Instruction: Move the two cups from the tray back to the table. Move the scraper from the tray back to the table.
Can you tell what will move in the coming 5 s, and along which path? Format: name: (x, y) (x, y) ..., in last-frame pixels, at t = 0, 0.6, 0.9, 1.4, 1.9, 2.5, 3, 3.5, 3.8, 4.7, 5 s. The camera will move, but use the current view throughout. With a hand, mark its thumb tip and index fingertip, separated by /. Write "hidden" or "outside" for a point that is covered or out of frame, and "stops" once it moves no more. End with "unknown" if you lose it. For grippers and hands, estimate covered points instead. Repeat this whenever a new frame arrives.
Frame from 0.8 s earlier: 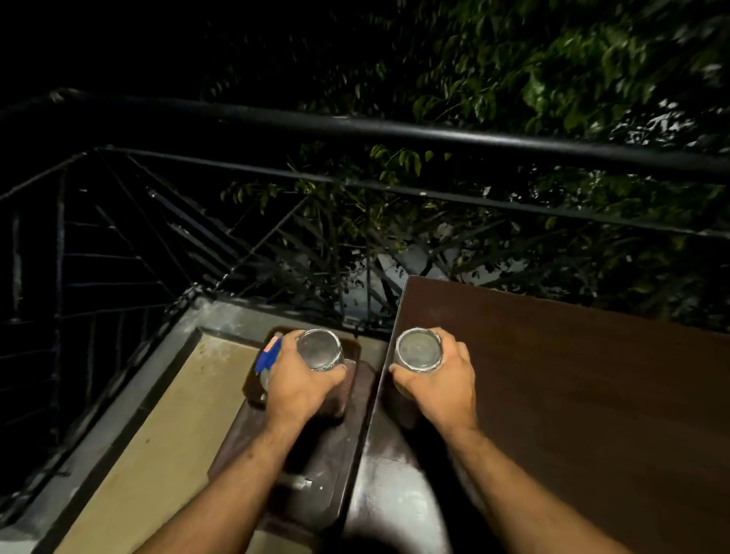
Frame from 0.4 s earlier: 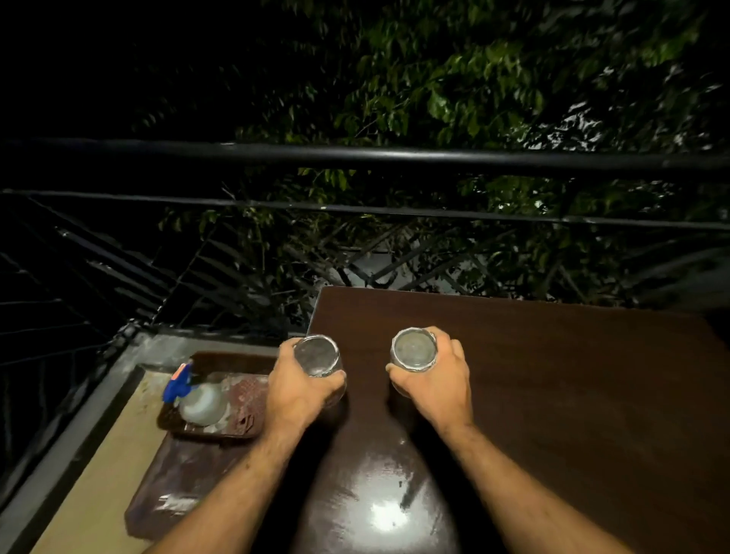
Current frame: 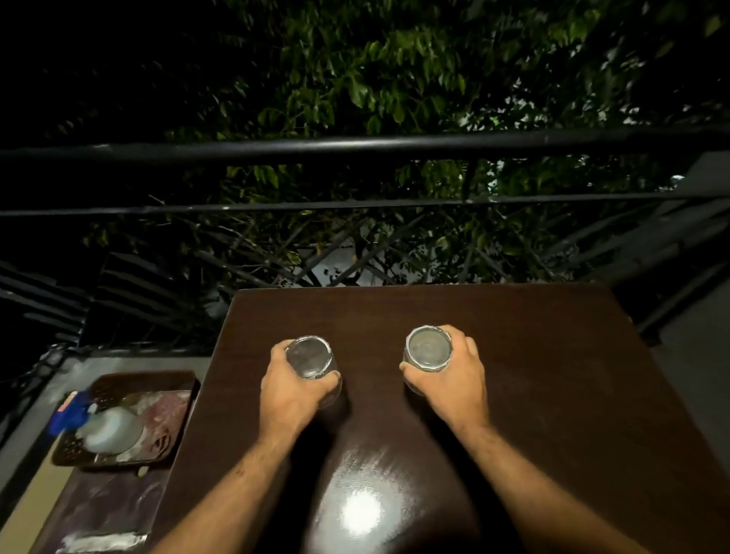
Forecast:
clear glass cup: (313, 364) (387, 372) (383, 377) (379, 383) (383, 389) stops
clear glass cup: (427, 354) (493, 380) (481, 380) (481, 385) stops
flat silvery-white scraper: (103, 543) (103, 543) (103, 543) (103, 543) (103, 543) (103, 543) (103, 543) (103, 543) (103, 543) (80, 543) (54, 525)
left hand: (338, 374)/(300, 343) (416, 385)/(380, 354) (410, 391)/(375, 358) (407, 398)/(371, 365) (401, 388)/(349, 348) (285, 362)/(263, 343) (93, 422)/(76, 410) outside outside (19, 547)/(20, 528) outside/(10, 524)
right hand: (402, 366)/(436, 328) (475, 390)/(503, 357) (464, 390)/(490, 357) (464, 395)/(490, 361) (482, 378)/(513, 350) (415, 322)/(428, 305) (235, 350)/(252, 328) (52, 467)/(79, 438) (41, 515)/(70, 475) (76, 549)/(84, 518) (32, 537)/(68, 500)

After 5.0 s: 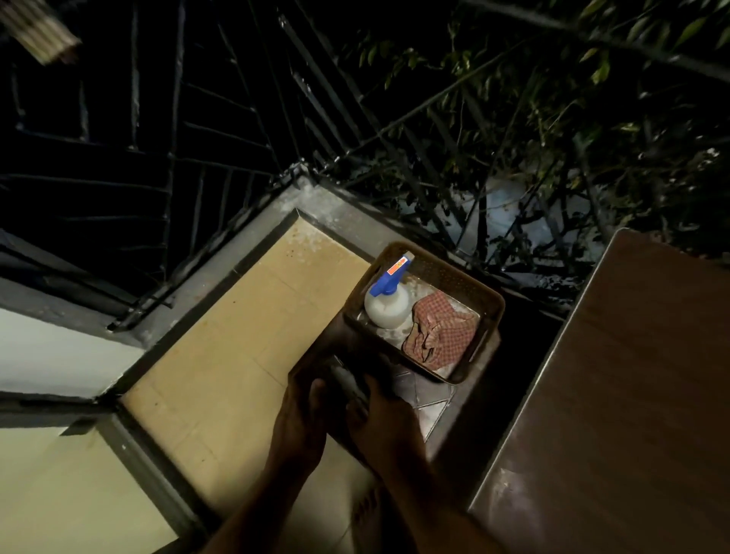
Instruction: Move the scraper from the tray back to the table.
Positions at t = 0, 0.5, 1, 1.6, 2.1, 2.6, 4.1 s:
flat silvery-white scraper: (348, 385) (493, 395) outside outside outside outside outside
left hand: (319, 378)/(324, 366) (489, 375)/(495, 356) outside outside outside outside outside
right hand: (342, 395)/(360, 366) (506, 423)/(522, 363) outside unknown

